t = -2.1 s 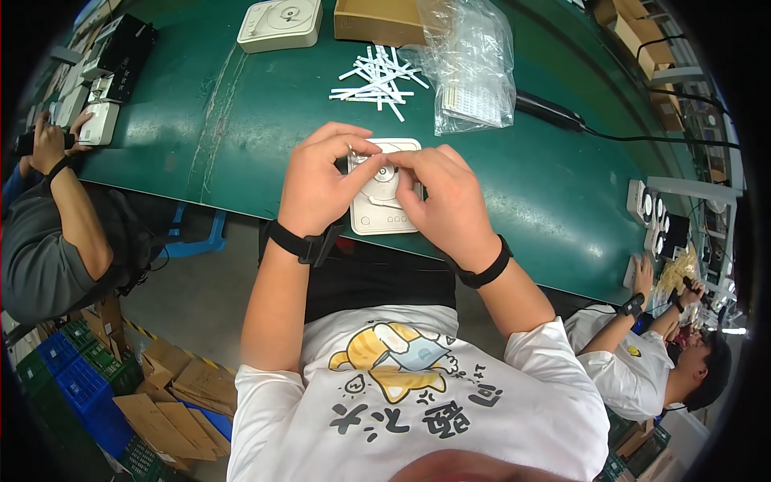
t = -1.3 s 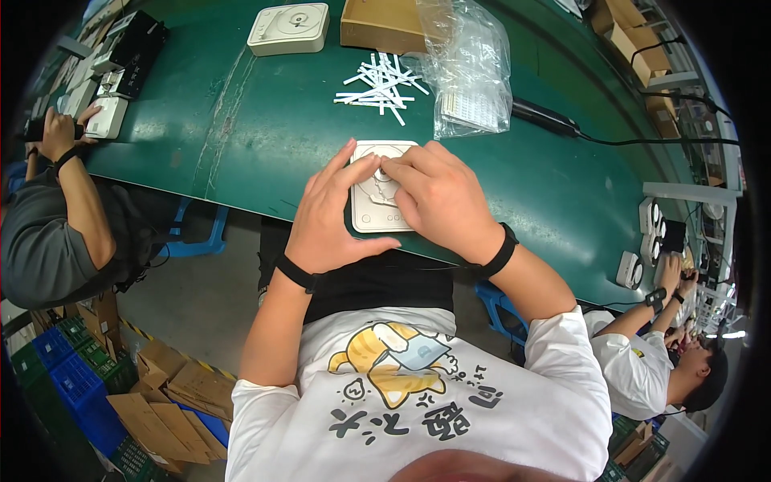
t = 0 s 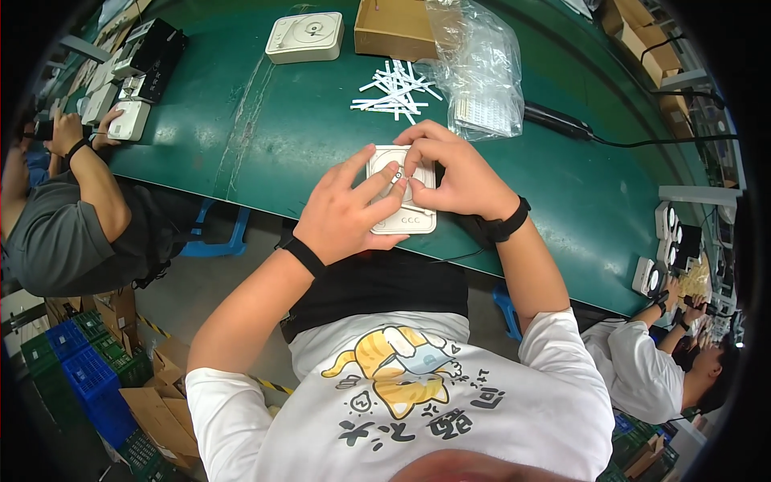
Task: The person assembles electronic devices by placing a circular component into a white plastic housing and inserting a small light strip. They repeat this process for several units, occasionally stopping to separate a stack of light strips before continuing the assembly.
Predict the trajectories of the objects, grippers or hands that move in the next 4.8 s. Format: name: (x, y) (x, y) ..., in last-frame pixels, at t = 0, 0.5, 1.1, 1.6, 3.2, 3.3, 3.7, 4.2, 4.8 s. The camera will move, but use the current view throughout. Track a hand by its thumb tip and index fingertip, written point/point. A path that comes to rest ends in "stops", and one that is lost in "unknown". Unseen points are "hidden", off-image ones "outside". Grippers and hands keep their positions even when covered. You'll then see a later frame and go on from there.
white square plastic housing: (401, 189) (383, 191) (382, 189) (377, 195) (580, 197) stops
white square plastic housing: hidden hidden (131, 127) (131, 127) (322, 170) (326, 170) (360, 158) (381, 156) (375, 157)
thin white light strip: hidden hidden hidden hidden (394, 88) (397, 88) (463, 122) (418, 153) (411, 157)
left hand: (395, 231)/(402, 185) (378, 206)/(383, 185) (388, 191)/(382, 190) (386, 192)/(381, 155) (351, 183)/(338, 157) (357, 180)/(345, 157) (374, 156)/(365, 153) (383, 161)/(376, 158) (386, 162)/(382, 159)
right hand: (415, 187)/(416, 172) (401, 191)/(403, 158) (409, 185)/(401, 152) (403, 187)/(397, 150) (398, 98)/(398, 89) (400, 96)/(401, 87) (446, 119)/(450, 109) (408, 161)/(406, 150) (403, 165)/(402, 153)

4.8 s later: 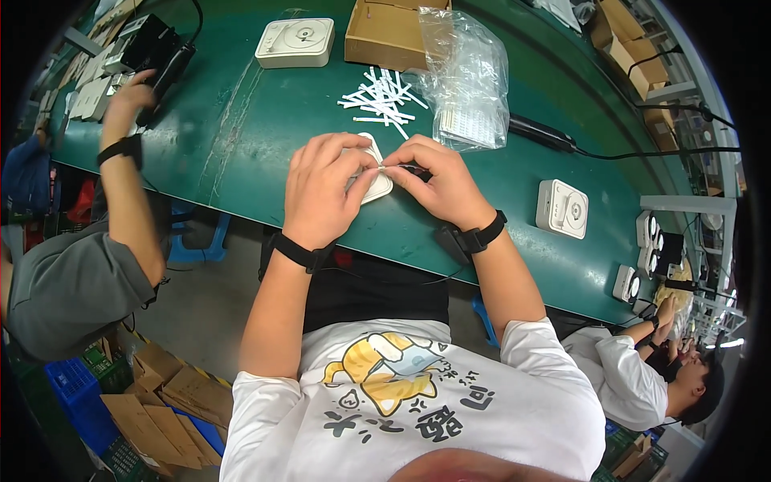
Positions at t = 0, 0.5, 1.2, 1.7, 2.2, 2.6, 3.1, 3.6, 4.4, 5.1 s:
white square plastic housing: (363, 169) (359, 170) (354, 172) (358, 178) (361, 190) (379, 197) (380, 192) (387, 189) (401, 182) (401, 195)
thin white light strip: (395, 167) (393, 170) (385, 171) (406, 160) (416, 159) (431, 158) (424, 161) (412, 156) (377, 176) (380, 185)
left hand: (371, 172)/(367, 169) (370, 175)/(366, 172) (368, 175)/(367, 173) (367, 169)/(362, 167) (367, 224)/(354, 172) (381, 223)/(370, 166) (395, 214)/(372, 164) (401, 206)/(373, 164) (368, 192)/(362, 182) (394, 235)/(385, 198)
right hand: (388, 175)/(387, 163) (388, 177)/(388, 169) (385, 177)/(384, 170) (388, 167)/(386, 156) (386, 174)/(387, 163) (395, 178)/(398, 161) (401, 180)/(402, 166) (403, 172)/(401, 150) (407, 189)/(383, 166) (400, 191)/(380, 176)

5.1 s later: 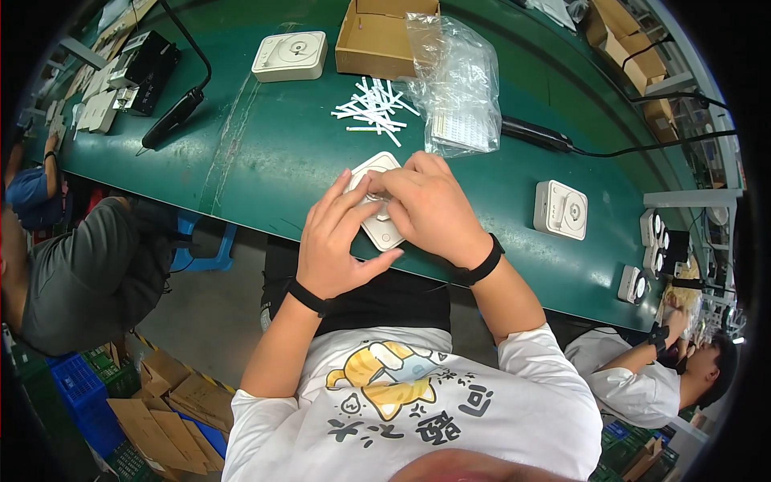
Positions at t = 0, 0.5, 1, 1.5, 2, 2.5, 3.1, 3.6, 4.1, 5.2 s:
white square plastic housing: (381, 200) (385, 201) (386, 201) (386, 203) (387, 202) (359, 210) (349, 206) (342, 212) (351, 218) (366, 223)
left hand: (389, 241)/(378, 205) (394, 249)/(364, 185) (389, 251)/(369, 187) (387, 246)/(378, 202) (388, 245)/(382, 201) (357, 239)/(356, 198) (346, 211)/(345, 205) (350, 209)/(351, 165) (352, 213)/(345, 170) (328, 199)/(325, 164)
right hand: (394, 198)/(372, 183) (382, 209)/(391, 202) (397, 204)/(400, 196) (394, 197)/(395, 185) (398, 194)/(396, 186) (377, 199)/(390, 183) (368, 210)/(392, 192) (367, 208)/(392, 192) (364, 204)/(394, 189) (372, 271)/(354, 212)

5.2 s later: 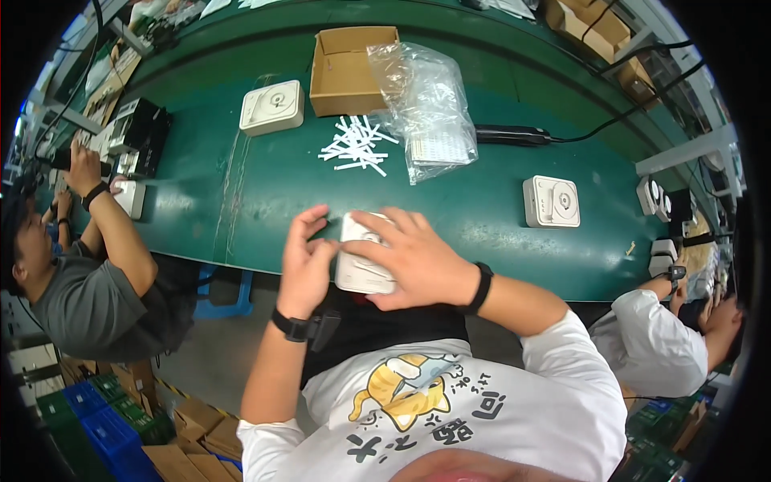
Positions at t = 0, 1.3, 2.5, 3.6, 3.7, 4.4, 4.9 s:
white square plastic housing: (366, 252) (531, 201) stops
white square plastic housing: (272, 107) (310, 222) (349, 209) (366, 216) stops
thin white light strip: hidden hidden (378, 206) (388, 215) (387, 215) (401, 208) (392, 207)
left hand: (329, 235)/(320, 203) (327, 241)/(308, 220) (355, 215)/(354, 211) (373, 223)/(373, 223) stops
right hand: (379, 295)/(353, 243) (356, 165)/(353, 155) (376, 213)/(372, 203) (394, 219)/(390, 211) (394, 219)/(390, 211) (394, 219)/(392, 211) (390, 213)/(397, 203)

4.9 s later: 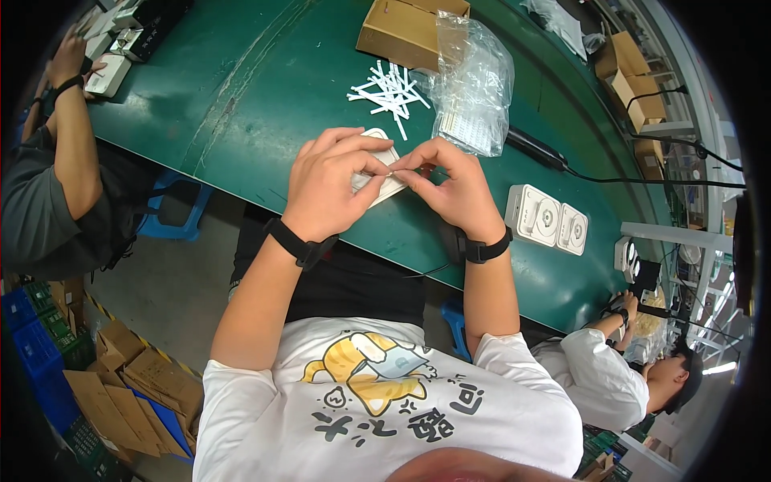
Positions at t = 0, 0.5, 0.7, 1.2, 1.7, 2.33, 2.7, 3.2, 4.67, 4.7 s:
white square plastic housing: (376, 167) (376, 168) (375, 167) (374, 167) (374, 167) (376, 168) (376, 167) (375, 167) (382, 185) (383, 185)
right hand: (401, 175)/(413, 168) (401, 178)/(421, 175) (400, 178)/(423, 176) (400, 176)/(426, 179) (399, 180)/(401, 165) (398, 181)/(400, 170) (396, 179)/(400, 171) (392, 177)/(398, 168) (394, 179)/(400, 161) (393, 178)/(399, 160)

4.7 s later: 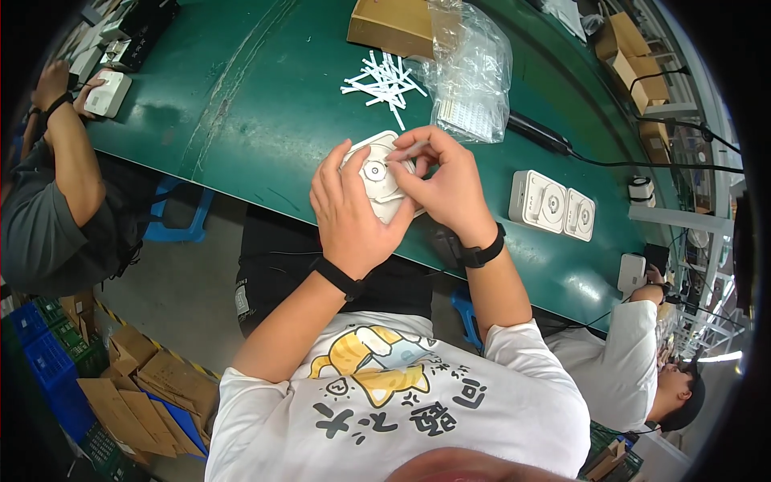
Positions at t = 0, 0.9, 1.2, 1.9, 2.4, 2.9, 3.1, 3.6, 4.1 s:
white square plastic housing: (382, 177) (379, 181) (378, 181) (379, 183) (375, 188) (375, 187) (377, 191) (374, 184) (348, 196)
thin white light strip: (407, 152) (368, 174) (372, 175) (373, 179) hidden hidden hidden hidden hidden
left hand: (405, 198)/(366, 150) (365, 204)/(355, 190) (384, 228)/(368, 173) (385, 229)/(364, 165) (368, 230)/(372, 185) (365, 228)/(378, 182) (365, 232)/(377, 183) (368, 180)/(364, 134) (347, 199)/(348, 186)
right hand: (391, 170)/(397, 150) (399, 175)/(376, 160) (391, 186)/(383, 173) (397, 189)/(404, 181) (388, 185)/(394, 172) (388, 182)/(390, 169) (387, 187)/(390, 174) (385, 182)/(390, 167) (368, 190)/(386, 167)

